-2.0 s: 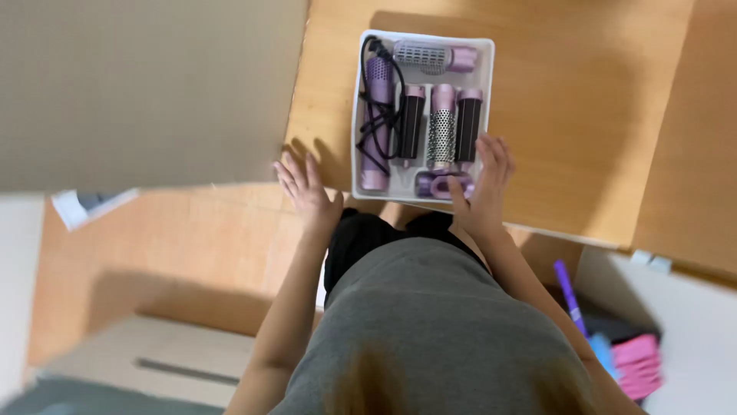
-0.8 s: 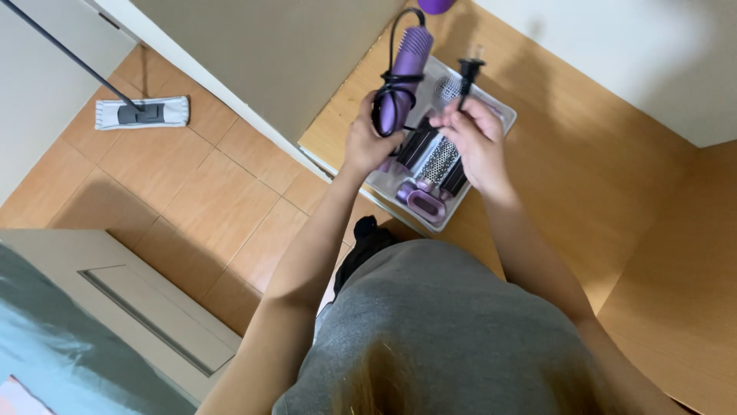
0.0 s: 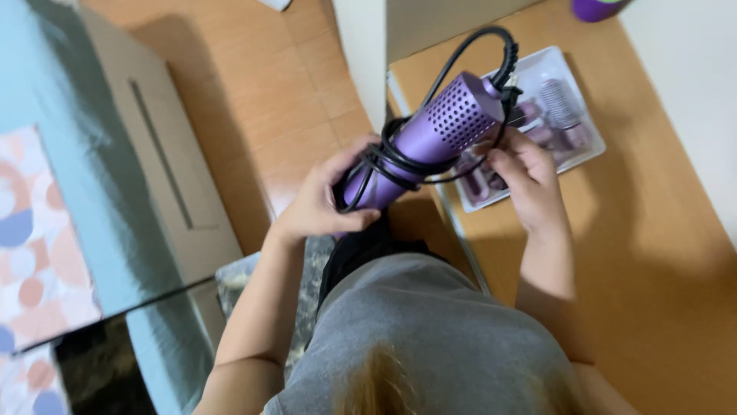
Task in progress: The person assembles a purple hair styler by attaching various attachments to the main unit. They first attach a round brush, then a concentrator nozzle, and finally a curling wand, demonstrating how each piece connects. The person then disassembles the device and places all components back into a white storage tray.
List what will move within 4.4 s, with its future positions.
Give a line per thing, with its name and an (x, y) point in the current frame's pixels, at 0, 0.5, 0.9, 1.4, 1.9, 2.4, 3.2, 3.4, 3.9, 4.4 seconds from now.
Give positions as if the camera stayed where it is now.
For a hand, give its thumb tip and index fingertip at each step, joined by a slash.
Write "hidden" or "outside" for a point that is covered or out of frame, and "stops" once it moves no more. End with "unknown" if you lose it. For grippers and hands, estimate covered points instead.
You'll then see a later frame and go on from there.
purple hair styler handle with black cord: (415, 152) (380, 164) (377, 164) (346, 149) (285, 141) (287, 132) (376, 102) (367, 112) (403, 74) (394, 84)
left hand: (372, 218)/(380, 146) (333, 193)/(339, 148) (325, 180)/(314, 139) (324, 182)/(286, 144) (255, 112)/(251, 96) (236, 99)/(254, 95) (307, 168)/(318, 170) (349, 169)/(337, 113) (369, 194)/(366, 179) (257, 164)/(263, 163)
right hand: (502, 147)/(493, 131) (403, 170)/(416, 119) (421, 180)/(410, 137) (387, 192)/(371, 140) (345, 161)/(339, 147) (353, 172)/(343, 152) (391, 85)/(400, 54) (376, 95)/(376, 55) (444, 48)/(450, 13) (406, 77)/(424, 33)

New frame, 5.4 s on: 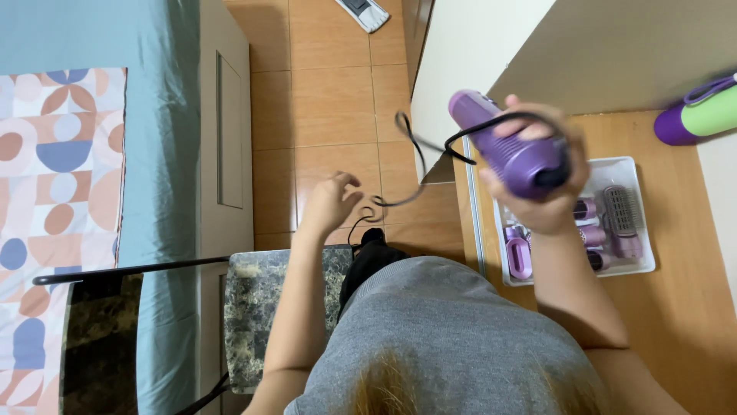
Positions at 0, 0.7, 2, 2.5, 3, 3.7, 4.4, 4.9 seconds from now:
purple hair styler handle with black cord: (504, 144) (425, 117) (439, 201) (458, 217) (480, 236) (486, 235) (493, 241) (506, 231)
silver round brush attachment: (585, 236) (585, 236) (575, 228) (711, 208) (715, 200) (704, 190) (724, 184) (720, 173)
left hand: (360, 193)/(356, 184) (418, 162)/(433, 148) (452, 221)/(451, 192) (466, 243)/(467, 203) (484, 257)/(491, 218) (496, 261)/(501, 219) (500, 272)/(509, 236) (515, 259)/(522, 222)
right hand: (482, 171)/(528, 126) (404, 223)/(399, 227) (556, 249)/(553, 219) (714, 214)/(720, 186) (728, 209)/(705, 180) (693, 197)/(666, 182) (697, 189)/(665, 192) (730, 189)/(684, 144)

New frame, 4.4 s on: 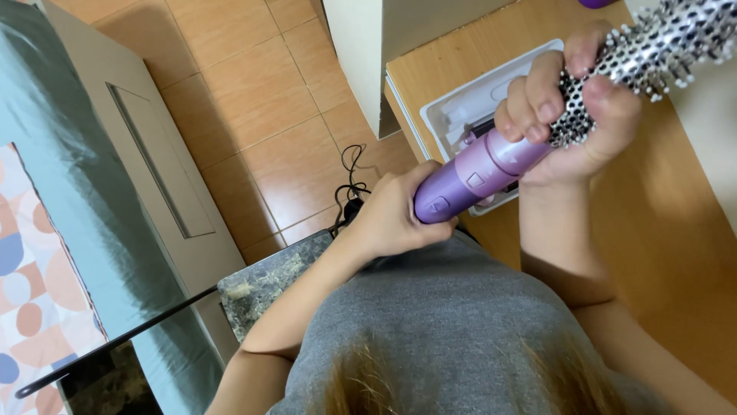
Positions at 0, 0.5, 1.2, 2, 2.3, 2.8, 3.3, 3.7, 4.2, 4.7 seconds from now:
purple hair styler handle with black cord: (435, 198) (447, 183) (426, 141) (421, 139) (392, 115) (393, 139) (386, 148) (390, 149) (387, 155) (394, 153)
silver round brush attachment: (622, 69) (616, 58) outside outside outside outside outside outside outside outside
left hand: (451, 228)/(450, 188) (464, 208)/(460, 167) (446, 152)/(410, 114) (442, 148)/(407, 114) (391, 110)/(372, 86) (358, 91)/(373, 56) (343, 99)/(365, 76) (352, 104)/(367, 75) (340, 116)/(367, 80) (369, 119)/(377, 75)
right hand: (602, 81)/(576, 94) (632, 71)/(579, 35) (449, 94)/(420, 91) (438, 94)/(413, 88) (398, 155)/(396, 108) (397, 183)/(392, 142) (387, 192)/(385, 145) (393, 193)/(388, 152) (386, 195)/(389, 149) (393, 194)/(393, 152)

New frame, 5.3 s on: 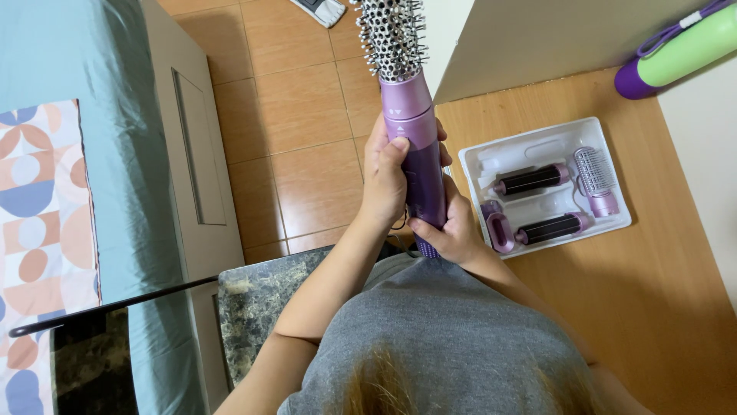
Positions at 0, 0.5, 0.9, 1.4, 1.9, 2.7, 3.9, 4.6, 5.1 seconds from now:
purple hair styler handle with black cord: (423, 184) (440, 192) (434, 207) (429, 212) (429, 216) (440, 209) (439, 200) (423, 193) (410, 207)
silver round brush attachment: (391, 38) (550, 68) (554, 83) (565, 90) (583, 98) (594, 107) (605, 120) outside (652, 166)
left hand: (401, 138)/(424, 111) (480, 176)/(459, 128) (479, 196)/(466, 157) (476, 205)/(473, 176) (476, 213)/(477, 188) (477, 209)/(467, 158) (478, 207)/(474, 159) (446, 203)/(437, 163) (443, 206)/(430, 173)
right hand: (411, 220)/(421, 181) (471, 157)/(461, 121) (465, 140)/(467, 139) (475, 143)/(480, 139) (481, 149)/(486, 145) (486, 146)/(491, 143) (518, 138)/(529, 130) (716, 122)/(693, 128) (579, 186)/(600, 184)

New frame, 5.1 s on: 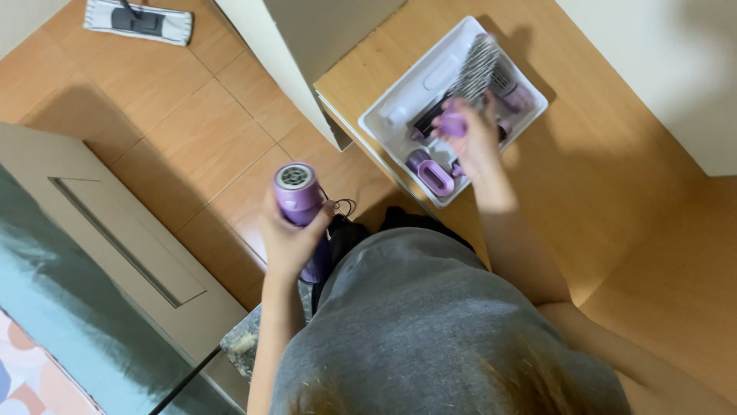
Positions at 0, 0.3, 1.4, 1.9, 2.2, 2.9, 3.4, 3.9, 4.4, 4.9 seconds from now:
purple hair styler handle with black cord: (305, 225) (302, 225) (335, 196) (340, 193) (336, 190) (367, 205) (363, 207) (361, 215) (348, 233) (358, 211)
silver round brush attachment: (473, 75) (535, 89) (494, 109) (449, 136) stops
purple oval dryer nozzle attachment: (432, 174) (432, 174) (432, 174) (440, 160) (466, 153) (464, 103) (448, 113) (447, 132) (458, 146) (442, 140)
left hand: (334, 206)/(306, 181) (326, 198)/(302, 183) (363, 179)/(339, 159) (366, 179)/(341, 149) (366, 183)/(341, 146) (388, 212)/(372, 169) (383, 216)/(371, 169) (385, 227)/(379, 174) (383, 251)/(395, 197) (383, 228)/(372, 175)
right hand: (460, 102)/(481, 86) (515, 115)/(539, 98) (468, 144)/(475, 116) (444, 183)/(449, 174) (473, 151)/(471, 139) (456, 121)/(495, 25) (446, 165)/(408, 60) (448, 180)/(403, 93) (432, 195)/(406, 153) (417, 193)/(392, 153)

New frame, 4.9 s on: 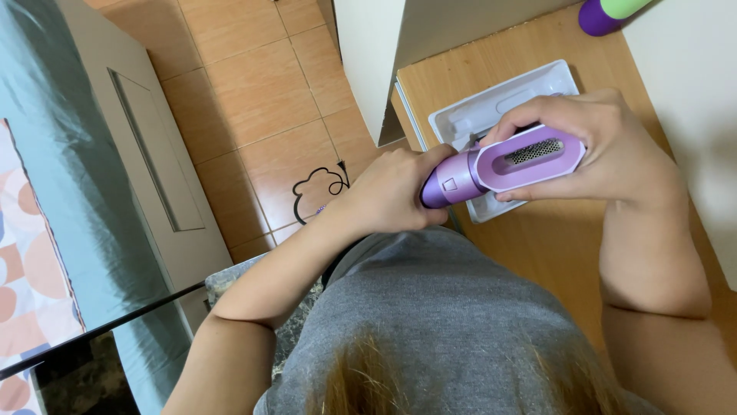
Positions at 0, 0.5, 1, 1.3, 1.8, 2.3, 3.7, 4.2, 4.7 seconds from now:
purple hair styler handle with black cord: (424, 194) (415, 171) (400, 148) (400, 152) (408, 161) (411, 180) (423, 185) stops
purple oval dryer nozzle attachment: (527, 159) (485, 54) (359, 11) (368, 14) (392, 31) (409, 74) (392, 95) (410, 100) (412, 93)
left hand: (442, 219)/(453, 165) (459, 149)/(441, 114) (380, 93)/(384, 83) (391, 108)/(392, 73) (405, 110)/(381, 54) (421, 69)/(410, 37) (384, 107)/(389, 33) (417, 104)/(413, 38) (422, 93)/(409, 26)
right hand: (501, 194)/(499, 145) (490, 128)/(498, 133) (398, 195)/(397, 181) (398, 202)/(396, 190) (409, 173)/(399, 144) (408, 161)/(397, 122) (405, 182)/(403, 139) (413, 180)/(408, 126) (414, 175)/(407, 139)

